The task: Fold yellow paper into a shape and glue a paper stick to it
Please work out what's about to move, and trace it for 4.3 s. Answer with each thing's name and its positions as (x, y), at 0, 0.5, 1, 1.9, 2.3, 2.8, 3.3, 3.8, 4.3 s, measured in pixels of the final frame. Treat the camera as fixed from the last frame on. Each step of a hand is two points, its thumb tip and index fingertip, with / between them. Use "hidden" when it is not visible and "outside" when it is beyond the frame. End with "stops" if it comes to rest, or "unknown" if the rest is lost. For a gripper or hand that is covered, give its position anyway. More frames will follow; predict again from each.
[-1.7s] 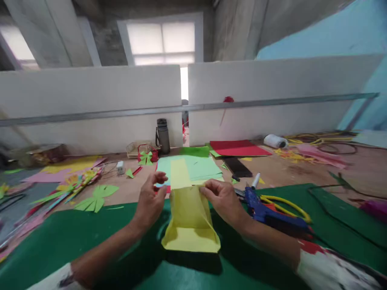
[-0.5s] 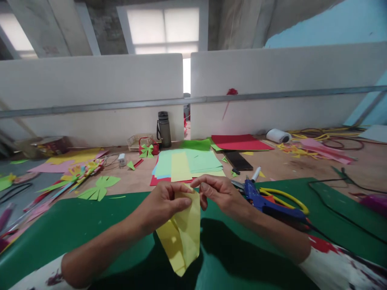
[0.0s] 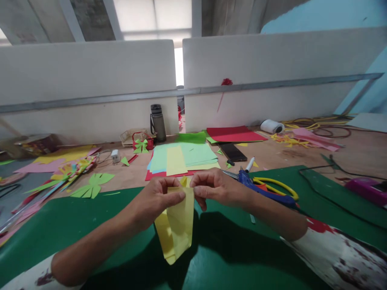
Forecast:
folded yellow paper: (175, 222) (177, 222) (177, 227) (189, 203) (197, 205) (200, 208) (197, 203) (200, 203) (201, 201)
left hand: (190, 193)/(183, 196) (191, 197)/(184, 199) (180, 201)/(195, 182) (177, 189)/(177, 197) (180, 201)/(186, 202) (184, 204)/(187, 206) (183, 203)/(189, 205) (187, 211)/(192, 208) (188, 214)/(197, 206)
right hand: (192, 192)/(194, 195) (196, 197)/(197, 200) (203, 201)/(202, 210) (204, 199)/(195, 204) (203, 199)/(200, 196) (200, 208)/(200, 204) (205, 198)/(204, 201) (201, 194)/(201, 198) (200, 197)/(201, 198)

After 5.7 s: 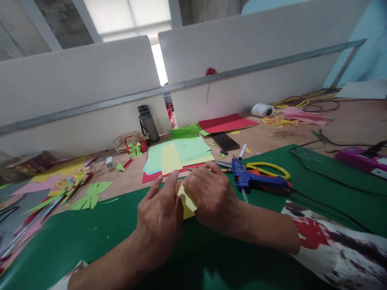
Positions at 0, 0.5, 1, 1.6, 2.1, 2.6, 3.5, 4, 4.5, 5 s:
folded yellow paper: (186, 201) (193, 207) (192, 211) (192, 211) (190, 211) (185, 206) (194, 205) (194, 202) (193, 199) (175, 196)
blue hot glue gun: (247, 176) (247, 176) (247, 176) (247, 176) (247, 176) (247, 176) (247, 176) (247, 176) (239, 172) (212, 166)
left hand: (179, 194)/(178, 171) (174, 192)/(179, 172) (178, 189)/(184, 193) (177, 188)/(189, 191) (181, 191)/(185, 194) (176, 183)/(179, 190) (185, 190)/(190, 192) (184, 191)/(190, 193) (183, 189)/(188, 193) (165, 192)/(167, 189)
right hand: (191, 188)/(187, 194) (191, 185)/(187, 184) (189, 187)/(191, 192) (188, 188)/(191, 192) (185, 189)/(188, 195) (189, 180)/(189, 184) (195, 188)/(198, 194) (233, 181)/(230, 177) (264, 180)/(244, 168) (209, 184)/(208, 184)

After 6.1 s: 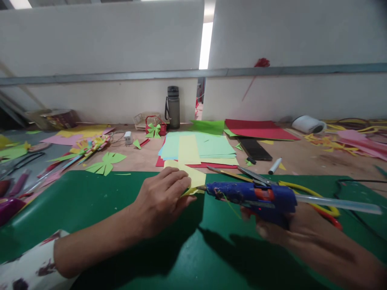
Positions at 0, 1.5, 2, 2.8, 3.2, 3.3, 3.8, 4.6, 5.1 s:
folded yellow paper: (190, 179) (195, 197) (192, 202) (192, 202) (192, 202) (192, 202) (191, 203) (214, 230) (212, 232)
blue hot glue gun: (257, 200) (260, 200) (259, 210) (260, 219) (260, 214) (260, 215) (270, 209) (269, 197) (261, 202)
left hand: (194, 195)/(193, 186) (190, 183)/(193, 190) (189, 181)/(192, 189) (188, 183)/(192, 190) (186, 183)/(193, 190) (186, 183)/(193, 190) (186, 183)/(192, 189) (201, 205)/(208, 212) (207, 205)/(208, 215)
right hand: (290, 263)/(274, 248) (251, 218)/(254, 228) (254, 227)/(240, 196) (254, 230)/(249, 188) (254, 227)/(245, 187) (252, 227)/(242, 186) (261, 223)/(250, 196) (212, 204)/(217, 202) (209, 208)/(215, 201)

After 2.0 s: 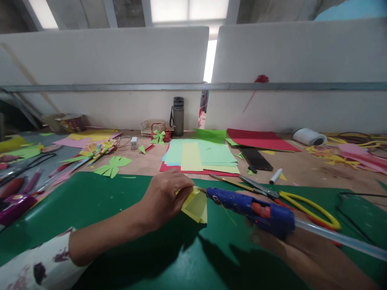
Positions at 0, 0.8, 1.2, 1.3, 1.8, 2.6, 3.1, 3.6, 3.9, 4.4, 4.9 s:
folded yellow paper: (195, 205) (196, 205) (195, 205) (195, 205) (195, 206) (215, 231) (214, 233) (216, 230) (217, 228) stops
blue hot glue gun: (255, 211) (253, 215) (254, 213) (254, 213) (260, 208) (240, 186) (234, 190) (240, 192) (241, 194) (240, 193) (237, 193)
left hand: (192, 185)/(195, 193) (192, 186)/(195, 194) (190, 186)/(196, 193) (190, 187)/(196, 194) (190, 186)/(195, 192) (204, 207)/(210, 214) (209, 207)/(210, 217) (209, 208)/(207, 218) (208, 205)/(205, 216) (207, 205)/(210, 213) (208, 206)/(211, 214)
right hand: (253, 232)/(240, 202) (253, 234)/(248, 193) (253, 232)/(244, 193) (251, 231)/(242, 192) (259, 227)/(249, 202) (214, 207)/(218, 206) (211, 211)/(217, 204) (226, 197)/(226, 191) (221, 202)/(220, 182) (218, 206)/(221, 183) (221, 200)/(220, 177)

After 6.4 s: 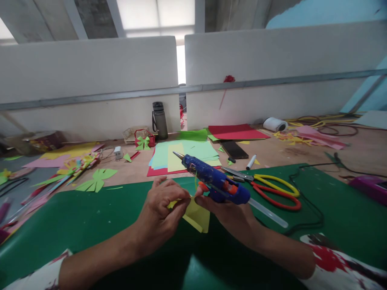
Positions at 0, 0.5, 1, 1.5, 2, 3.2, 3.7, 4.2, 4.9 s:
folded yellow paper: (197, 214) (190, 211) (193, 206) (190, 200) (190, 200) (186, 218) (197, 223) (196, 211) (195, 207)
blue hot glue gun: (216, 180) (221, 171) (232, 178) (245, 181) (245, 181) (245, 181) (245, 181) (245, 181) (242, 178)
left hand: (187, 198)/(190, 208) (180, 188)/(181, 196) (188, 182)/(187, 191) (184, 177)/(185, 185) (185, 179)/(186, 188) (175, 193)/(170, 200) (184, 198)/(176, 199) (186, 197)/(184, 195) (180, 186)/(182, 190)
right hand: (198, 193)/(198, 174) (203, 187)/(206, 189) (243, 186)/(232, 164) (258, 180)/(241, 169) (229, 183)/(218, 173) (193, 194)/(199, 200) (200, 195)/(208, 202) (202, 190)/(206, 198) (262, 186)/(251, 182)

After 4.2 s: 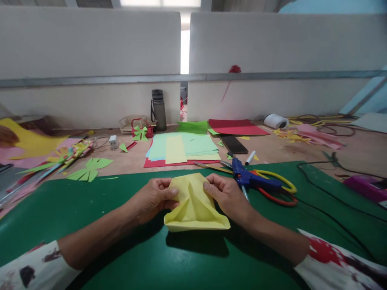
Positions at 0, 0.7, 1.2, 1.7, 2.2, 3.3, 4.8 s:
folded yellow paper: (195, 205) (193, 200) (191, 197) (186, 195) stops
blue hot glue gun: (247, 176) (242, 173) (254, 164) (227, 187) (217, 190) (218, 192) (216, 198)
left hand: (185, 190)/(183, 188) (179, 179)/(181, 182) (176, 180)/(181, 181) (171, 177)/(179, 178) (173, 178)/(181, 178) (175, 182)/(183, 180) (176, 185)/(184, 182)
right hand: (202, 183)/(205, 192) (261, 182)/(250, 177) (246, 180)/(244, 174) (218, 203)/(214, 188) (214, 203)/(205, 186) (214, 209)/(209, 189) (217, 209)/(206, 191)

